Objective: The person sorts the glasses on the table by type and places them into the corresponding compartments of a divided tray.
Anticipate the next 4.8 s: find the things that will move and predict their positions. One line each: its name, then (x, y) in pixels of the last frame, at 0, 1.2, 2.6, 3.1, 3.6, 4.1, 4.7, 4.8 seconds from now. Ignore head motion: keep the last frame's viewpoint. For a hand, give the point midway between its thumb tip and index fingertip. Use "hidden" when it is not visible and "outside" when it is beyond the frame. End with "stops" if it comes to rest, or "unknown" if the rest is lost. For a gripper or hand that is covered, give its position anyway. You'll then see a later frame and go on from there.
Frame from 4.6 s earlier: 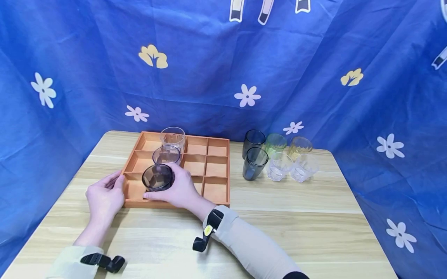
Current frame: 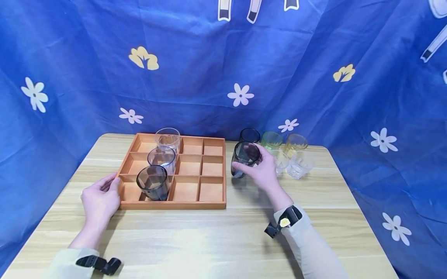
dark gray glass: (244, 159) (197, 167) (182, 181) stops
right hand: (228, 155) (177, 165) (162, 181) (163, 181) (178, 177) (199, 172) (226, 165) (231, 164)

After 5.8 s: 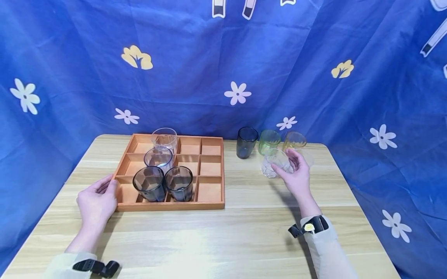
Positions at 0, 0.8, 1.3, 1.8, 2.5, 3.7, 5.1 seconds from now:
clear glass: (273, 164) (274, 163) (274, 163) (273, 159) (245, 149) (202, 135) (189, 141)
right hand: (270, 158) (263, 157) (262, 157) (260, 153) (231, 144) (187, 130) (175, 138)

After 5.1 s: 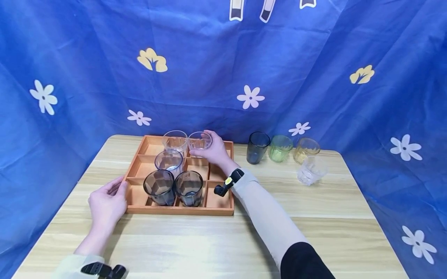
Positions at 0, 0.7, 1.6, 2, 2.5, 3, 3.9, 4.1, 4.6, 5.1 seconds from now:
right hand: (185, 141) (186, 142) (201, 147) (211, 149) (227, 150) (244, 153) (282, 156) (290, 156) (304, 159) (306, 163)

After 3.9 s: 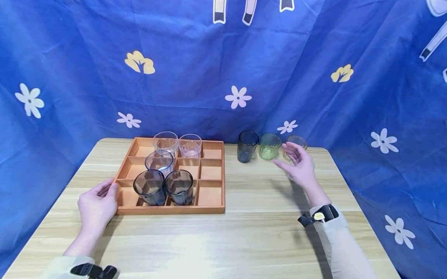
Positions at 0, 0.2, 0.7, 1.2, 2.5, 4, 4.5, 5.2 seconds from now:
clear glass: (299, 168) (299, 168) (299, 168) (301, 166) (296, 166) (243, 157) (226, 149) (215, 141)
right hand: (270, 153) (278, 154) (292, 155) (294, 160) (285, 161) (229, 154) (212, 146) (201, 138)

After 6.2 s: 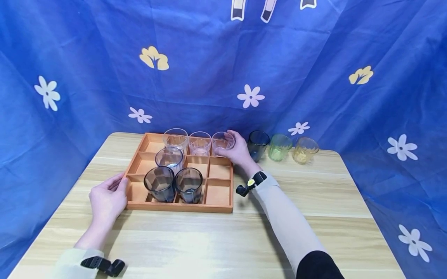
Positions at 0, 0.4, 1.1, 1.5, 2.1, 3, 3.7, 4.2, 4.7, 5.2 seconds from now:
dark gray glass: (258, 145) (258, 145) (258, 145) (258, 145) (258, 145) (259, 148) (258, 147) (257, 148) (257, 149) (257, 155)
right hand: (209, 141) (209, 141) (214, 140) (220, 137) (246, 131) (247, 139) (242, 142) (241, 141) (240, 142) (238, 146)

